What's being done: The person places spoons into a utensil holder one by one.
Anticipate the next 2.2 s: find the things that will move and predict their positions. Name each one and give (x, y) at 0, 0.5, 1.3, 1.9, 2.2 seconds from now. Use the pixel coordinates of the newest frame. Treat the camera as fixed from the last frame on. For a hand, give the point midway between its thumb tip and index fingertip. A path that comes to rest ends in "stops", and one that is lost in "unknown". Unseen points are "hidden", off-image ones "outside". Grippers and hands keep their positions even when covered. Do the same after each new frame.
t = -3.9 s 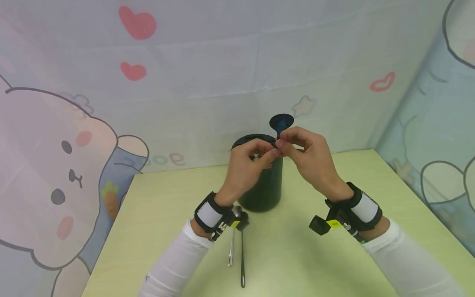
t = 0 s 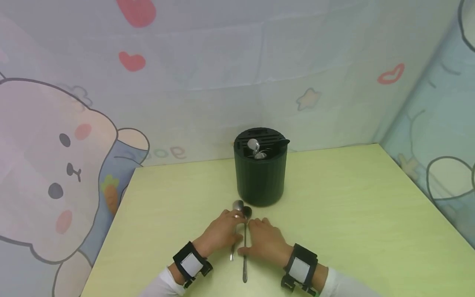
dark metal long-handled spoon: (246, 240) (256, 236) (249, 226) (251, 208) (254, 193)
left hand: (251, 222) (256, 225) (253, 211) (259, 198) (262, 190)
right hand: (251, 232) (265, 236) (255, 226) (255, 194) (258, 185)

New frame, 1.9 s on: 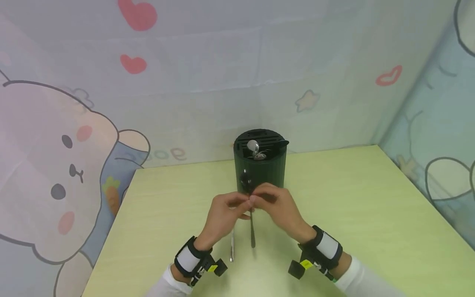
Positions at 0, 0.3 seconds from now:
dark metal long-handled spoon: (251, 208) (254, 194)

